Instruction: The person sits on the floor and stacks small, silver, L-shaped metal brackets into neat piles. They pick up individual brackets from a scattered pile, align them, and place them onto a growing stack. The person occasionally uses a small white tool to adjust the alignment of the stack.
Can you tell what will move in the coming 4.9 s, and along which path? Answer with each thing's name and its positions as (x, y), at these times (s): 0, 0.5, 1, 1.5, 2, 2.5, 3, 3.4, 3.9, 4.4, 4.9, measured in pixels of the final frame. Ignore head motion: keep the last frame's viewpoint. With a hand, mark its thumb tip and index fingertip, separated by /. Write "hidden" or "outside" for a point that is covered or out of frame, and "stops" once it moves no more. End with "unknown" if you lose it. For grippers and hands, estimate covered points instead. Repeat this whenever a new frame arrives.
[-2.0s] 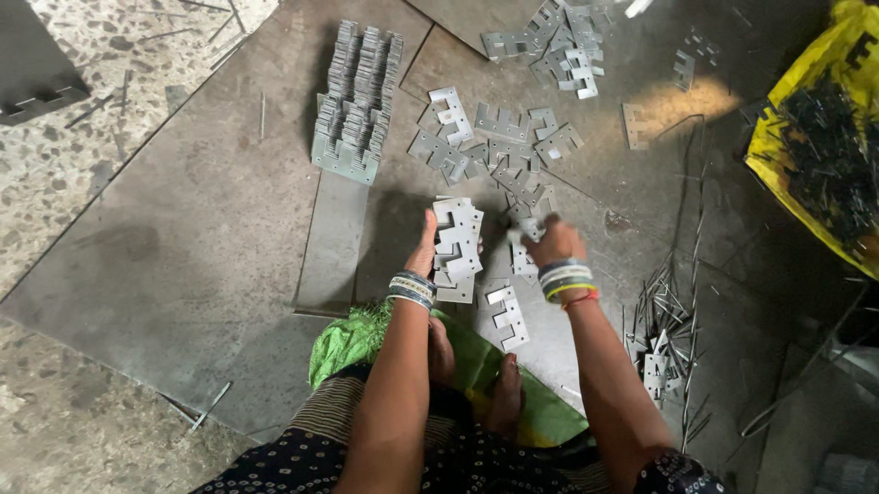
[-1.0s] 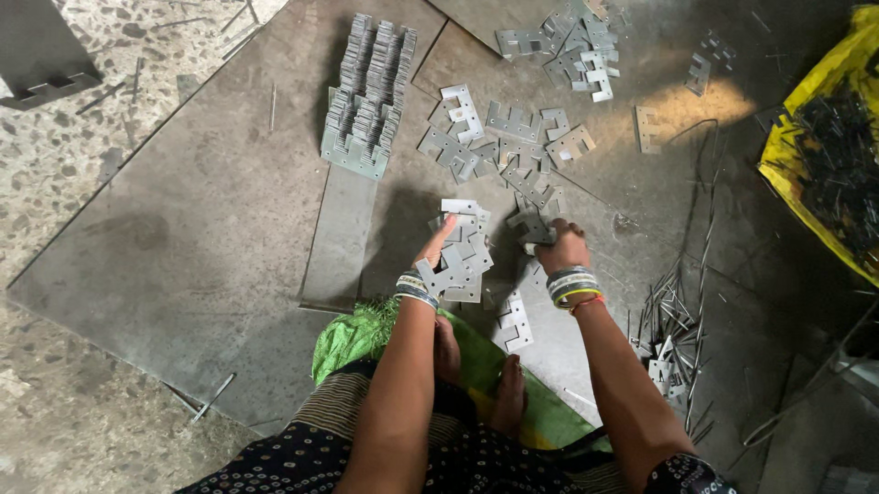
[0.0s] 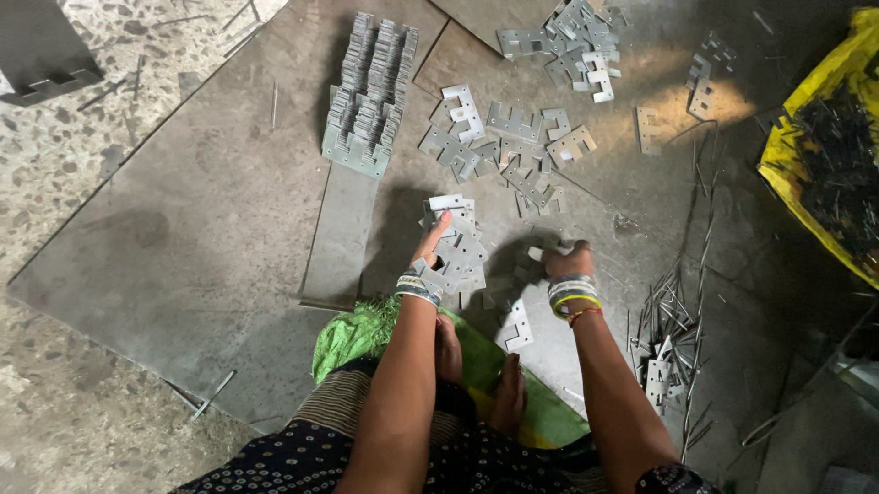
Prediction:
bundle of notched silver metal plates: (457, 250) (458, 249) (457, 249) (464, 251) (460, 248) (461, 247) (457, 250) (463, 246) (485, 265) (483, 258) (469, 254)
E-shaped silver metal plate: (516, 325) (516, 325) (516, 325) (516, 325) (526, 299) (460, 244) hidden hidden hidden hidden hidden
E-shaped silver metal plate: (530, 263) (529, 255) (519, 256) (465, 255) hidden hidden hidden hidden hidden hidden hidden
left hand: (445, 214)/(455, 211) (448, 216)/(454, 211) (447, 217)/(454, 213) (451, 216)/(467, 223) (448, 218)/(462, 219) (439, 215)/(465, 219) (442, 218)/(459, 216) (477, 228)/(475, 215) (481, 293)/(486, 244) (488, 266)/(487, 230) (446, 228)/(442, 200)
right hand: (546, 248)/(573, 243) (534, 245)/(560, 240) (522, 250)/(546, 236) (512, 264)/(519, 254) (532, 292)/(534, 282) (500, 302)/(498, 267) (525, 247)/(530, 241) (495, 253)/(518, 210) (480, 277)/(506, 230) (478, 278)/(499, 233) (473, 277)/(496, 234)

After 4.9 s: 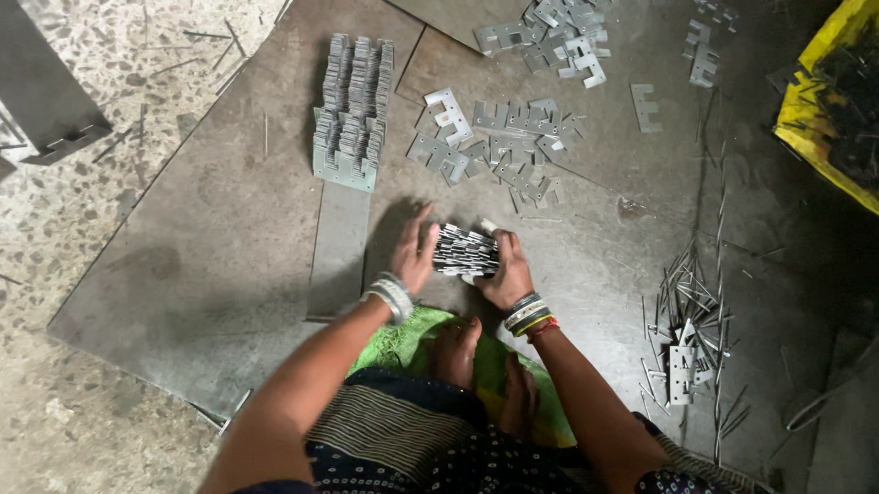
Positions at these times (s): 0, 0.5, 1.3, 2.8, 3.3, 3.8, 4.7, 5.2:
bundle of notched silver metal plates: (466, 252) (482, 246) (482, 246) (500, 254) (498, 251) (345, 255) (347, 189) (361, 179)
left hand: (437, 229)/(433, 202) (457, 204)/(464, 192) (453, 205)/(461, 198) (479, 236)/(476, 214) (463, 247)/(477, 216) (320, 236)/(312, 209) (337, 210)/(331, 148) (363, 241)/(367, 189)
right hand: (474, 275)/(492, 229) (486, 281)/(505, 224) (471, 274)/(520, 217) (495, 283)/(518, 230) (490, 282)/(513, 234) (339, 288)/(352, 228) (565, 244)/(579, 224) (688, 323)/(722, 331)

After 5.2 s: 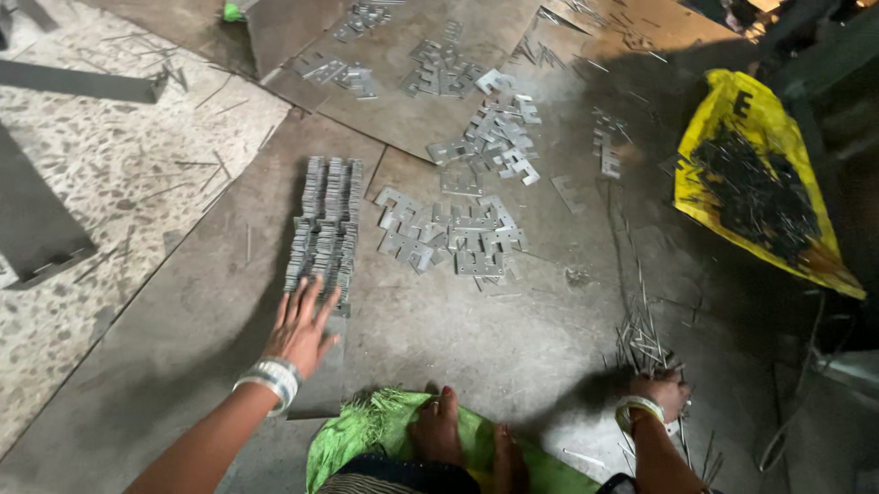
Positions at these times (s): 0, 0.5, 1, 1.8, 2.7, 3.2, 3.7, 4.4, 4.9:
long thin metal wire rod: (646, 309) (662, 298) (686, 237) (656, 221) (711, 336) (749, 418) (816, 416) (797, 363) (784, 326)
left hand: (335, 337)/(336, 288) (374, 396)/(376, 352) (377, 394)/(381, 354) (375, 391)/(380, 354) (382, 383)/(389, 348) (384, 385)/(395, 351) (382, 386)/(393, 352) stops
right hand: (638, 369)/(668, 371) (662, 366)/(674, 367) (675, 318)/(680, 297) (634, 292)/(632, 273) (443, 395)/(441, 383) (515, 414)/(507, 408) (515, 418)/(503, 417) (520, 411)/(501, 414) (784, 386)/(781, 359)

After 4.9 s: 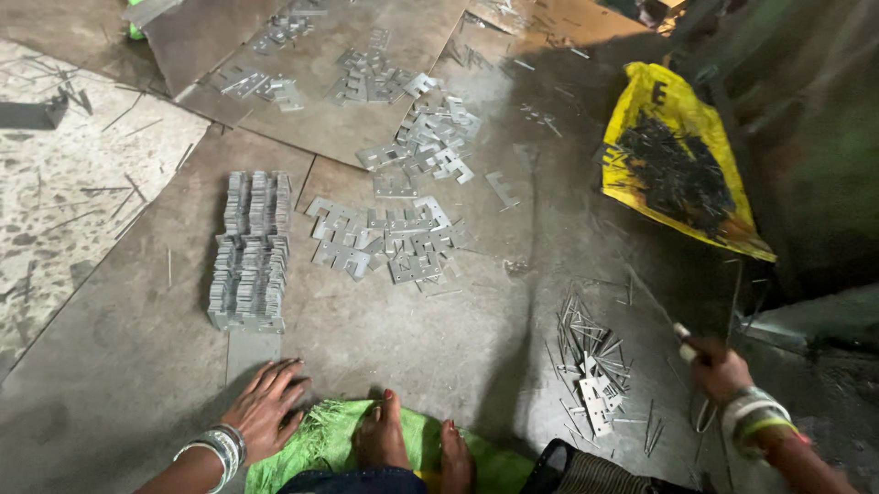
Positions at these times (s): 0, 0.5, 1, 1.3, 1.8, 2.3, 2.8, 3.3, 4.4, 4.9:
long thin metal wire rod: (652, 299) (516, 172) (480, 168) (497, 190) (527, 228) (529, 269) (488, 244) (524, 247) (542, 263) (481, 219)
loose cluster of E-shaped metal plates: (435, 140) (435, 140) (435, 140) (443, 161) (433, 205) stops
left hand: (299, 415)/(309, 379) (291, 418)/(297, 382) (288, 422)/(288, 383) (292, 413)/(291, 378) (292, 414)/(293, 378) (288, 412)/(286, 377) (291, 410)/(292, 375) stops
right hand: (690, 359)/(686, 335) (582, 248)/(574, 233) (533, 229)/(526, 221) (623, 335)/(609, 325) (628, 325)/(616, 296) (628, 342)/(617, 326) (617, 328)/(601, 303) (640, 328)/(623, 302) (599, 341)/(590, 328) (573, 352)/(563, 343)

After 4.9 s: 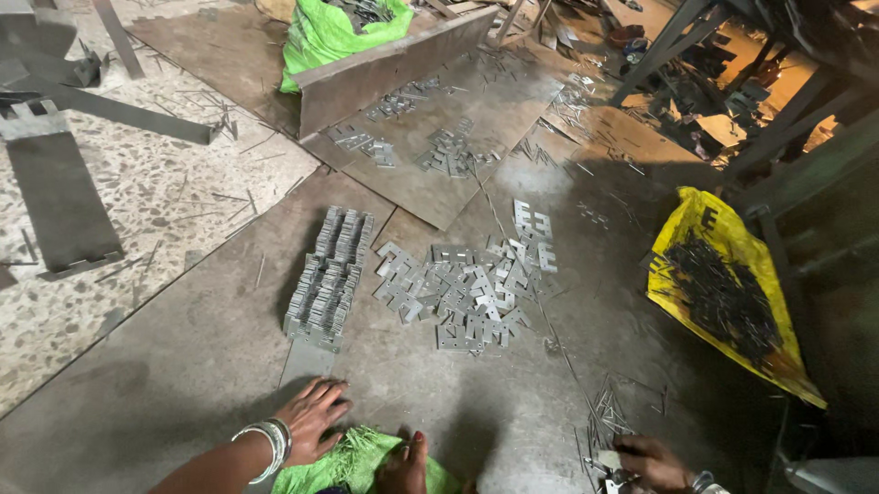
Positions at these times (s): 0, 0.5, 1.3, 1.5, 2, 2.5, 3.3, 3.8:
long thin metal wire rod: (538, 302) (538, 294) (474, 195) (465, 148) (443, 114) (467, 193) (456, 211) (462, 224)
right hand: (613, 456)/(602, 444) (605, 422)/(606, 399) (521, 299)/(525, 287) (497, 226)/(503, 210) (462, 157)/(464, 146) (544, 277)/(533, 251) (553, 321)/(545, 300) (531, 296)/(522, 276)

